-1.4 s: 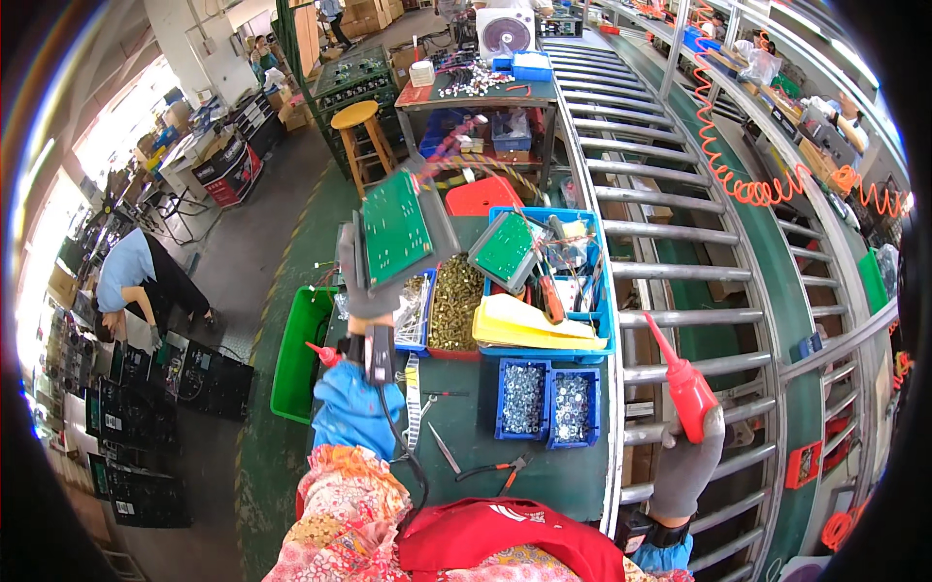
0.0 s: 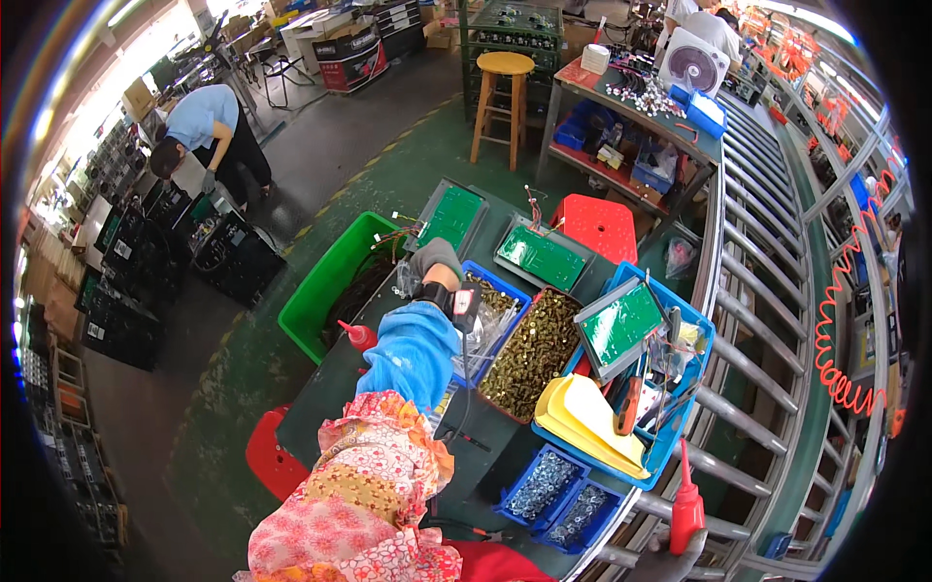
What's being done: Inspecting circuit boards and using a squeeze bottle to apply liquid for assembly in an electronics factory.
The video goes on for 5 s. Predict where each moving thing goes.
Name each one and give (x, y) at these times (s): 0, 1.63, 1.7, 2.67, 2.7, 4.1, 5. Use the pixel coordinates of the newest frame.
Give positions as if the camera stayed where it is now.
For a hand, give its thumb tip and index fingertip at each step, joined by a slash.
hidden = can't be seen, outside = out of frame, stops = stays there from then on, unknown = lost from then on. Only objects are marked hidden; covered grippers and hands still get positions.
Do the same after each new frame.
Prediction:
green circuit board on metal plate with wires: (451, 220) (523, 262) (520, 358) outside stops
red squeeze bottle with long nozzle: (686, 511) (701, 572) outside outside outside outside outside
left hand: (448, 268)/(441, 262) (424, 227)/(454, 219) (433, 294)/(460, 282) outside/(449, 581) outside/(448, 580) outside/(444, 573) outside/(443, 571)
right hand: (708, 533)/(693, 514) outside/(715, 566) outside/(722, 581) outside outside outside outside

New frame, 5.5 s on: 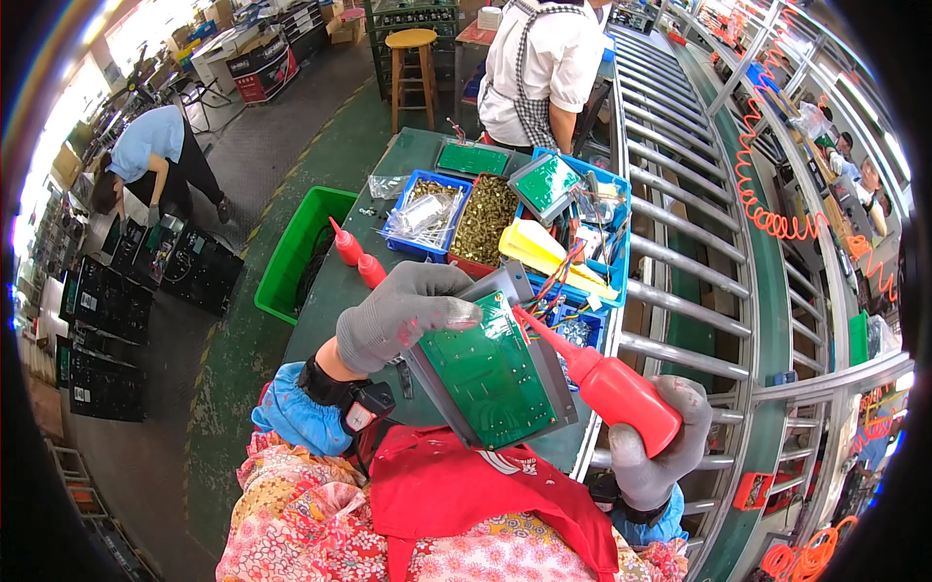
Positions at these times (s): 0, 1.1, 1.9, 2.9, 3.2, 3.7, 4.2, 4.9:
green circuit board on metal plate with wires: (489, 367) (480, 350) (481, 302) (462, 281) (464, 310) (412, 154) (399, 139) (417, 142)
red squeeze bottle with long nozzle: (623, 397) (664, 386) (697, 370) (690, 370) (690, 370) (687, 368) (683, 360) (639, 301)
left hand: (472, 314)/(473, 316) (455, 293)/(460, 294) (420, 275)/(429, 260) (450, 301)/(438, 270) (422, 266)/(429, 266) (353, 152)/(370, 147) (394, 156)/(383, 147) (424, 136)/(426, 139)
right hand: (616, 429)/(665, 386) (693, 413)/(698, 376) (727, 382)/(700, 365) (717, 381)/(688, 368) (718, 383)/(690, 366) (715, 381)/(688, 367) (710, 374)/(684, 362) (650, 319)/(643, 307)

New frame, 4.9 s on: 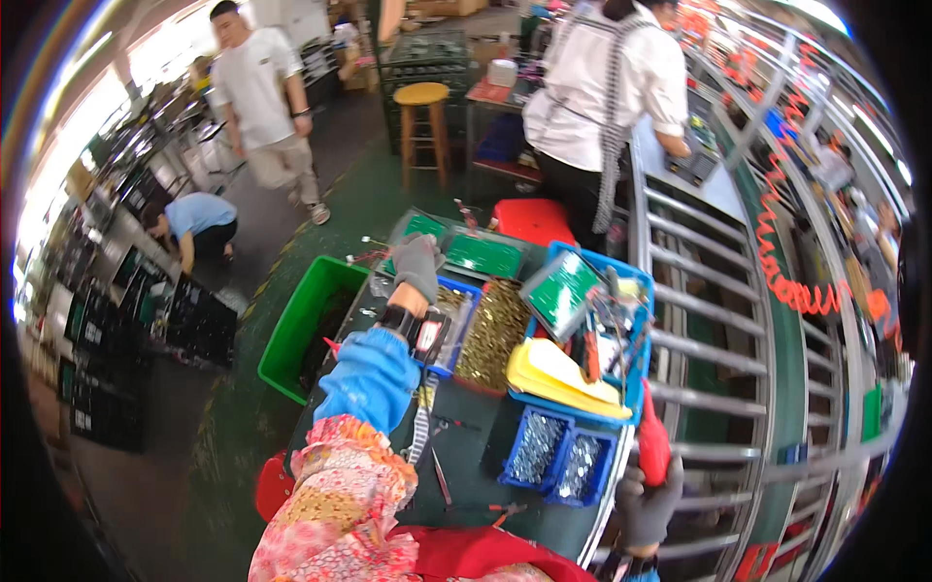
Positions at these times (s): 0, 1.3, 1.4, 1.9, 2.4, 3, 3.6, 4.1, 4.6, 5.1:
red squeeze bottle with long nozzle: (652, 444) (566, 540) (570, 541) (571, 521) stops
small clear plastic bag: (449, 308) (449, 308) (449, 308) (449, 308) (449, 308) (449, 308) (437, 319) (452, 494) (442, 521) (385, 498)
white roll of labels: (427, 326) (427, 326) (427, 326) (427, 326) (427, 326) (427, 326) (437, 318) (466, 494) (460, 523) (483, 505)
long white label strip: (422, 416) (422, 416) (422, 416) (422, 416) (419, 430) (391, 450) stops
left hand: (428, 239)/(430, 241) (550, 554)/(545, 528) (554, 551)/(551, 527) (519, 551)/(523, 533) (418, 496)/(412, 475) (368, 486)/(362, 476) (427, 336)/(412, 307) (401, 471)/(427, 465) (411, 522)/(431, 512) (359, 497)/(366, 490)
right hand: (660, 465)/(655, 448) outside outside (582, 575)/(575, 568) (501, 548)/(501, 530) (502, 543)/(510, 539) (517, 565)/(532, 554) (542, 519)/(542, 504) (496, 521)/(479, 511) (496, 509)/(488, 498)

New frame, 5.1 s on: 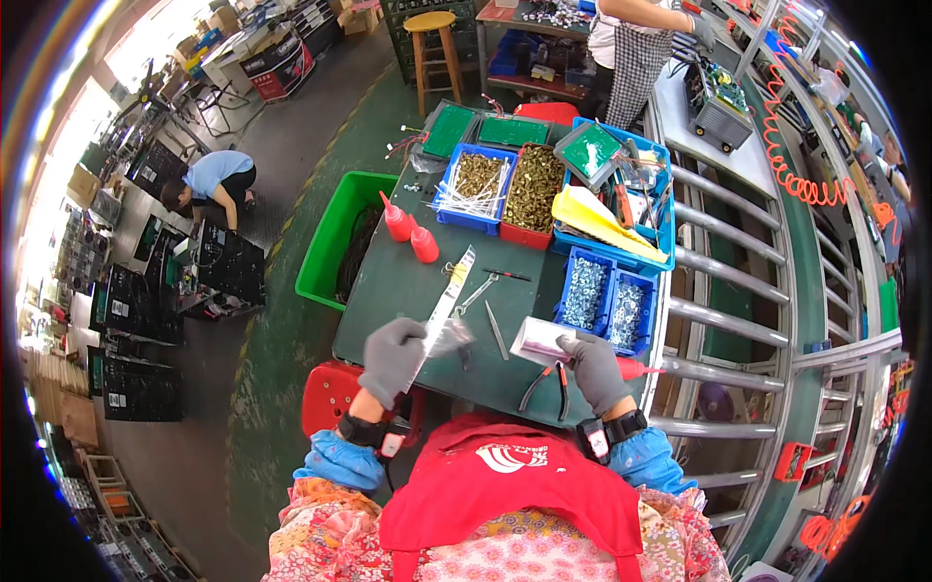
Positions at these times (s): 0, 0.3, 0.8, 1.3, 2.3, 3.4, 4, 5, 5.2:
small clear plastic bag: (447, 336) (429, 355) (447, 350) (579, 411) hidden hidden hidden hidden hidden
white roll of labels: (543, 342) (518, 311) (525, 285) stops
left hand: (419, 344)/(426, 336) (403, 363)/(412, 355) (409, 356)/(427, 351) (490, 375)/(495, 375) (562, 513)/(563, 503) (573, 511)/(573, 503) (559, 545)/(562, 536) (428, 352)/(421, 331) (521, 357)/(524, 326)
right hand: (557, 343)/(546, 338) (537, 305)/(530, 306) (487, 347)/(492, 328) (591, 439)/(584, 438) (641, 527)/(642, 527) outside outside (589, 537)/(600, 532) (562, 528)/(572, 525)

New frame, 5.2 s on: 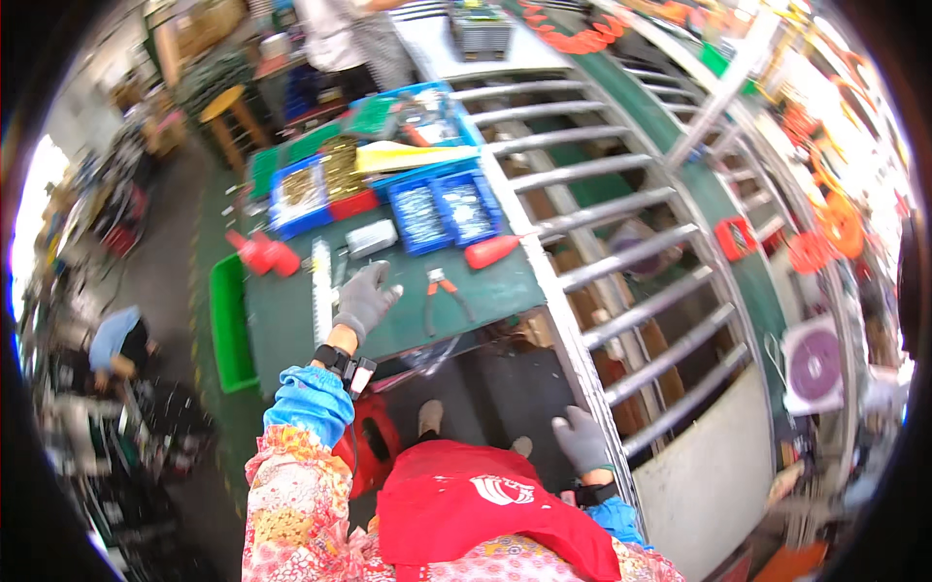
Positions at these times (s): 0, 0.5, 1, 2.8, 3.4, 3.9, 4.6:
red squeeze bottle with long nozzle: (492, 252) (494, 244) (575, 304) (722, 464) (724, 479) stops
left hand: (398, 290)/(386, 266) (475, 258)/(474, 233) (567, 326)/(570, 310) (724, 474)/(713, 463) (730, 487)/(720, 478) (669, 456)/(661, 450) (341, 387)/(327, 379)
right hand: (558, 418)/(568, 412) (690, 527)/(690, 529) (796, 471)/(799, 481) (745, 494)/(750, 497) (698, 523)/(708, 517) (690, 504)/(701, 495) (606, 422)/(604, 411)

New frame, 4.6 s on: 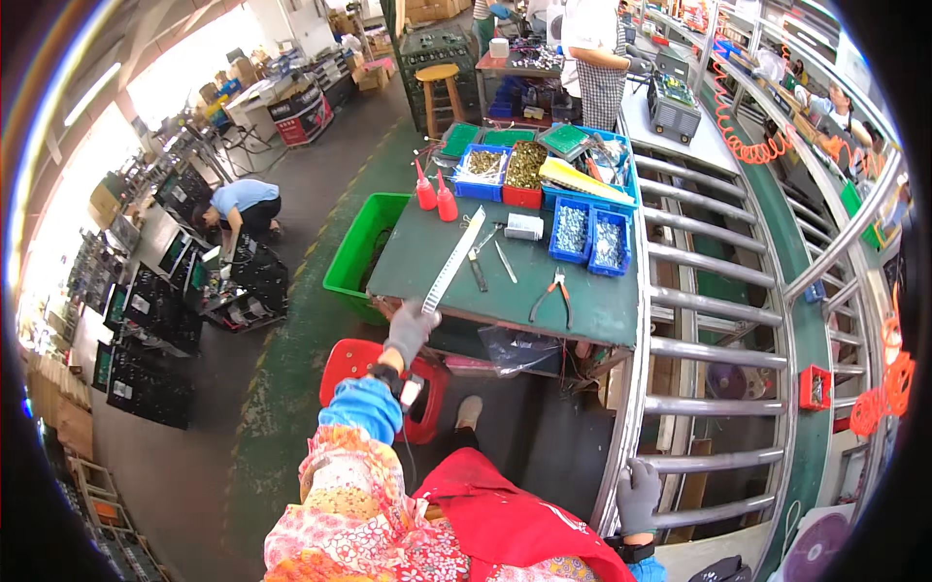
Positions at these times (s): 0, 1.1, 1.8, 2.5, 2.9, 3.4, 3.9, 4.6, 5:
left hand: (438, 315)/(429, 306) (437, 213)/(420, 207) (448, 235)/(445, 233) (438, 270)/(441, 268) (523, 307)/(518, 293) (538, 307)/(528, 298) (524, 287)/(523, 270) (508, 282)/(509, 276) (504, 282)/(504, 278)
right hand: (626, 475)/(630, 465) (573, 418)/(580, 413) (563, 425)/(567, 422) (545, 407)/(550, 409) (546, 468)/(551, 469) (573, 477)/(581, 475) (597, 447)/(598, 446) (603, 448)/(611, 446) (604, 449)/(606, 450)

